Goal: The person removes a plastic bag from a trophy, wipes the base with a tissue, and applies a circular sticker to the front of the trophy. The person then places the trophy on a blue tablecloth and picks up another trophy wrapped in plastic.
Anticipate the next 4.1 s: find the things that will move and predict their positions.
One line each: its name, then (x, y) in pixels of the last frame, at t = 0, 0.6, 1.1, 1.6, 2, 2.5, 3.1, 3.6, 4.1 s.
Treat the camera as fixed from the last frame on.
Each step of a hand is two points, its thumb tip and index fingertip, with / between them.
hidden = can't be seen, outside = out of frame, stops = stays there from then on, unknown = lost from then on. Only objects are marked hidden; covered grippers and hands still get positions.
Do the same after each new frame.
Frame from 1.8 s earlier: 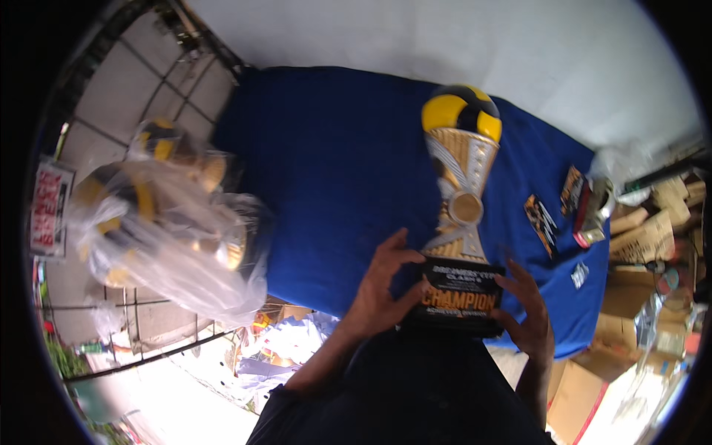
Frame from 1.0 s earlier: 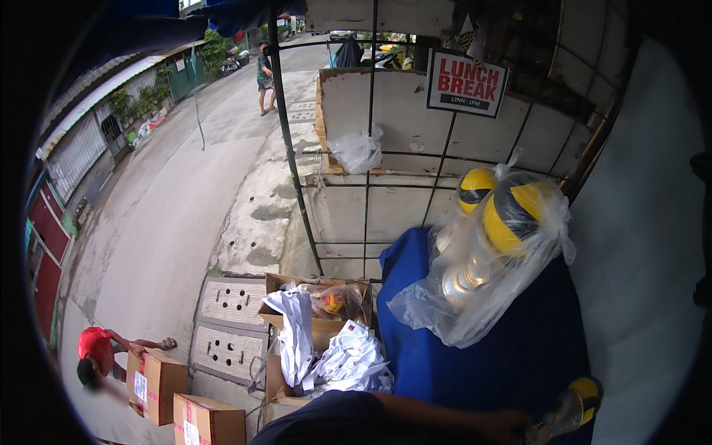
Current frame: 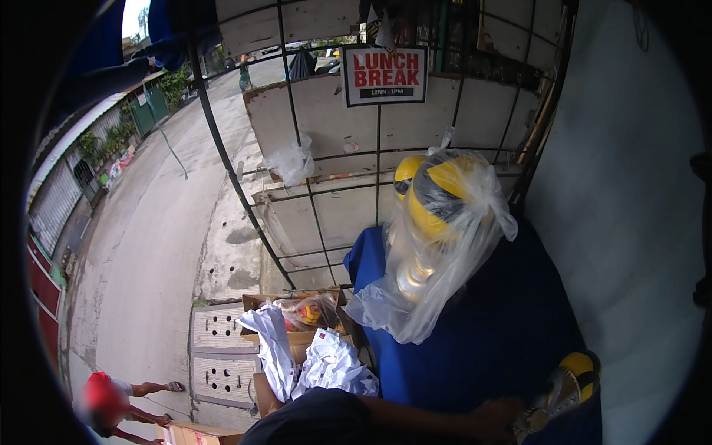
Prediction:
left hand: (507, 436)/(517, 410) (509, 439)/(517, 411) (506, 441)/(505, 424) (496, 441)/(504, 423) (493, 442)/(499, 424) (477, 435)/(490, 411) (488, 441)/(484, 406) (497, 428)/(483, 405) (503, 426)/(488, 402)

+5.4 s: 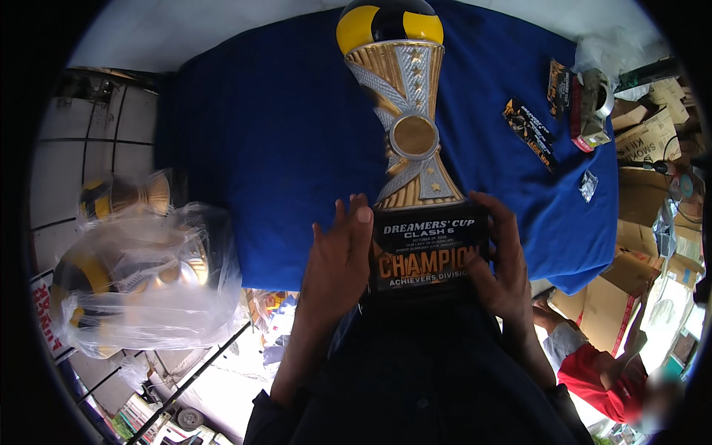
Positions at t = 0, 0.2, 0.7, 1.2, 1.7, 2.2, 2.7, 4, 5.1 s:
black and orange CHAMPION sticker: (427, 253) (427, 251) (429, 253) (430, 250) (429, 250) (433, 248) (427, 252) (390, 234) (433, 258)
white backing paper: hidden hidden hidden hidden hidden hidden hidden (404, 236) (405, 191)
left hand: (371, 216)/(358, 202) (376, 227)/(356, 201) (381, 248)/(370, 208) (404, 223)/(370, 207) (381, 245)/(358, 209) (412, 209)/(377, 171) (383, 259)/(355, 192) (325, 240)/(370, 223) (281, 198)/(283, 178)
right hand: (473, 255)/(479, 198) (475, 252)/(482, 194) (476, 256)/(481, 197) (477, 253)/(481, 195) (477, 252)/(482, 193) (473, 252)/(480, 193) (473, 253)/(481, 193) (435, 260)/(425, 259) (466, 234)/(454, 174)

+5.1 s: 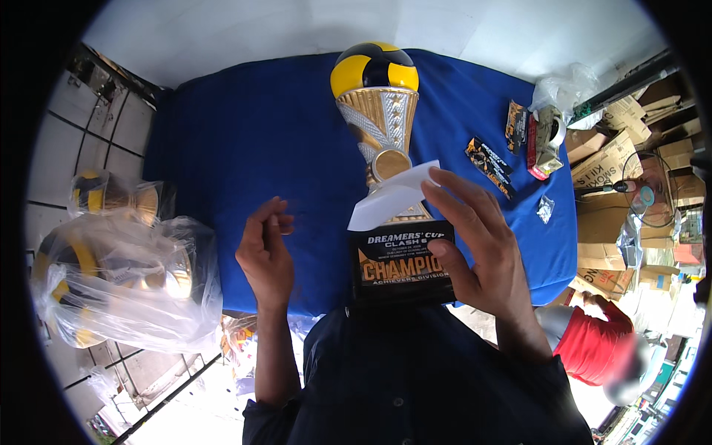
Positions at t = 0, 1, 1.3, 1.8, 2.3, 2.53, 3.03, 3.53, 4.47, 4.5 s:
white backing paper: (392, 197) (326, 202) stops
left hand: (274, 215)/(277, 197) (430, 329)/(372, 239) (457, 323)/(404, 237) (483, 322)/(449, 235) (370, 233)/(342, 197) (369, 237)/(339, 191) (357, 335)/(370, 243) (347, 328)/(371, 280) (375, 324)/(387, 284) (376, 326)/(389, 289)
right hand: (438, 235)/(427, 184) (486, 283)/(465, 213) (485, 285)/(468, 210) (511, 249)/(480, 206) (398, 233)/(433, 167) (461, 228)/(498, 177) (431, 327)/(451, 211) (434, 318)/(458, 207) (428, 318)/(458, 209) (428, 319)/(458, 209)

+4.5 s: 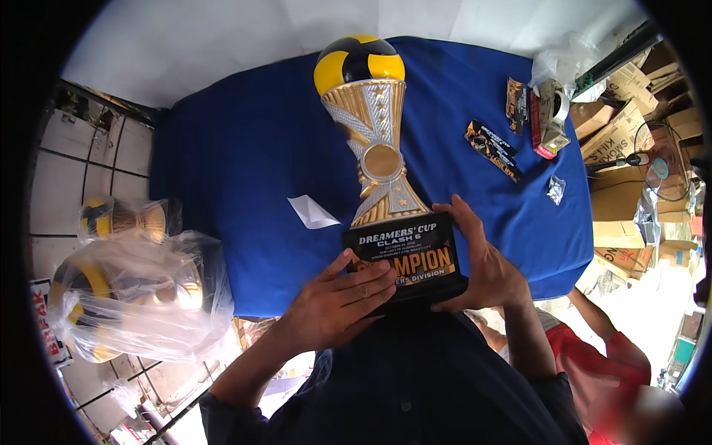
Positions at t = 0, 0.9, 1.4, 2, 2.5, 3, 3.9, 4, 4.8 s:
left hand: (379, 321)/(389, 282) (360, 341)/(364, 283) (363, 330)/(363, 278) (359, 351)/(362, 282) (390, 356)/(387, 271) (377, 296)/(380, 246) (406, 309)/(420, 285) (404, 311)/(417, 281) (444, 332)/(430, 252)

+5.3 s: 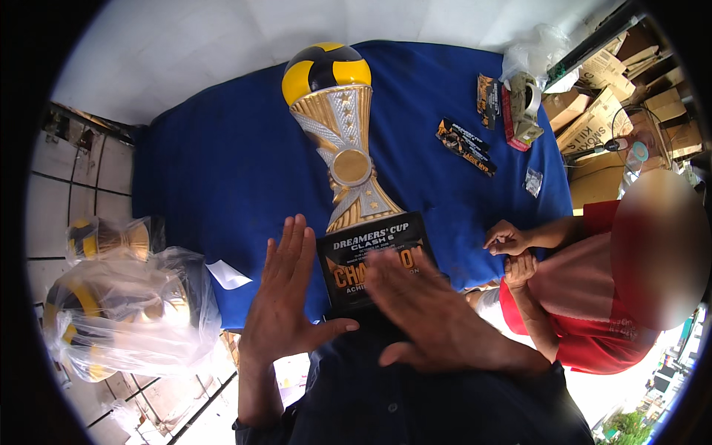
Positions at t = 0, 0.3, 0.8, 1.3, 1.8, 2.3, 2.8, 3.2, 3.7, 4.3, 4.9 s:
left hand: (353, 323)/(309, 227) (357, 320)/(324, 226) (363, 322)/(326, 226) (361, 321)/(328, 228) (354, 275)/(321, 190) (399, 226)/(379, 152) (333, 253)/(304, 205) (356, 288)/(319, 229) (405, 339)/(404, 281) (345, 284)/(324, 209) (322, 283)/(317, 235)
right hand: (374, 361)/(370, 275) (375, 306)/(386, 242) (395, 298)/(396, 248) (353, 304)/(343, 258) (421, 293)/(448, 197) (408, 261)/(414, 204) (382, 239)/(402, 206) (421, 219)/(417, 191) (437, 242)/(420, 206) (388, 277)/(432, 188) (415, 264)/(411, 209)

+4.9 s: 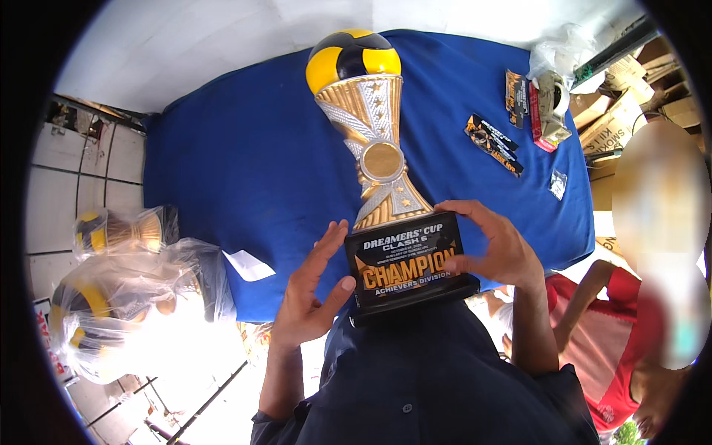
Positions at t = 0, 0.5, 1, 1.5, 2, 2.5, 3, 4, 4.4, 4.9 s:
black and orange CHAMPION sticker: (406, 260) (406, 260) (406, 260) (406, 260) (406, 260) (406, 260) (406, 260) (388, 259) (393, 266) (403, 259)
left hand: (346, 282)/(343, 232) (363, 255)/(345, 233) (290, 227)/(290, 210) (375, 274)/(353, 228) (332, 269)/(316, 239) (368, 321)/(353, 280) (374, 319)/(348, 263) (386, 294)/(311, 231) (363, 307)/(300, 244) (355, 317)/(317, 290)
right hand: (444, 266)/(441, 208) (450, 230)/(450, 209) (472, 184)/(470, 175) (437, 248)/(439, 209) (462, 225)/(459, 200) (353, 302)/(358, 243) (394, 319)/(383, 282) (405, 271)/(412, 215) (426, 270)/(424, 211) (469, 317)/(446, 273)

